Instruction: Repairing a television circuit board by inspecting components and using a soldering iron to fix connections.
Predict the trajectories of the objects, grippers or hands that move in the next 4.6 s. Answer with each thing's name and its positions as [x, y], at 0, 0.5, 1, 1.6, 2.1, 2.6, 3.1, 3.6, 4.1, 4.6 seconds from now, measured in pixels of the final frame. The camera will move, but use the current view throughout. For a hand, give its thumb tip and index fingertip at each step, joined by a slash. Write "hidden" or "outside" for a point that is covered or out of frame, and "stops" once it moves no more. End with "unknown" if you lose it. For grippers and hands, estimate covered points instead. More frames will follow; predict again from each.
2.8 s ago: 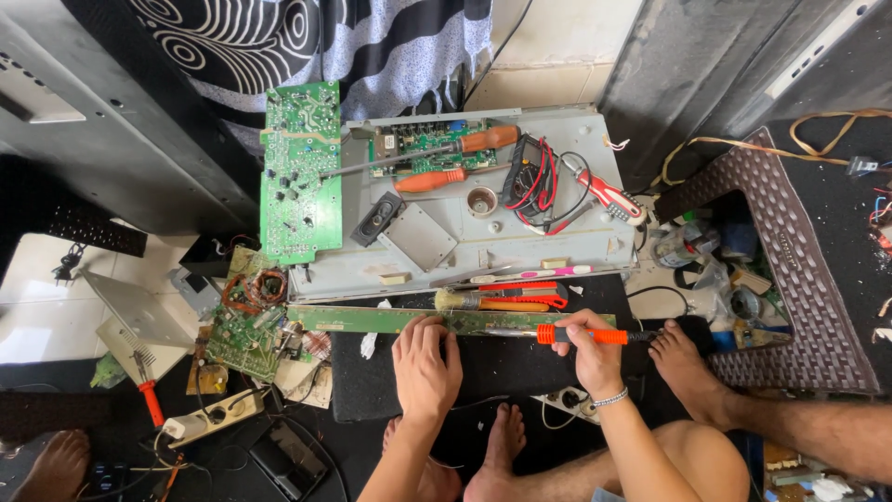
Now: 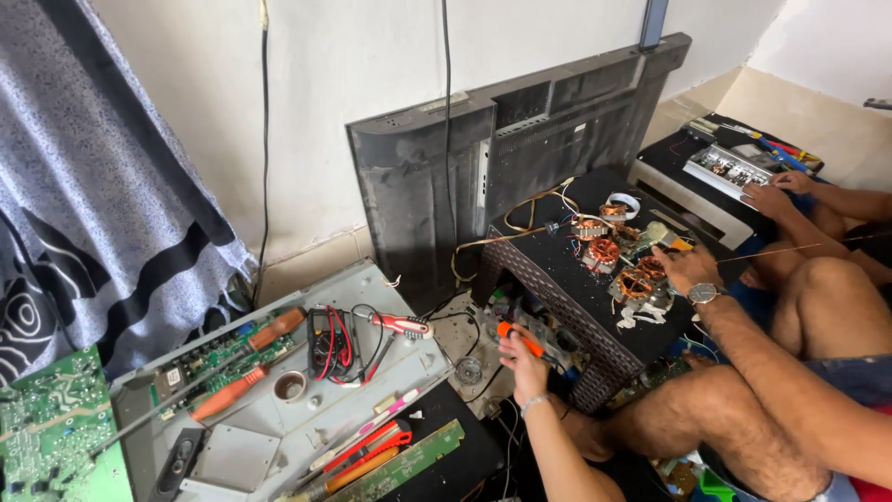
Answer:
orange-handled soldering iron: [513, 335] [487, 390] [427, 466] [421, 473] [425, 471] stops
right hand: [684, 265]/[675, 262] [505, 388]/[490, 379] [434, 457]/[424, 457] [429, 469]/[418, 464] [433, 465]/[422, 463] stops

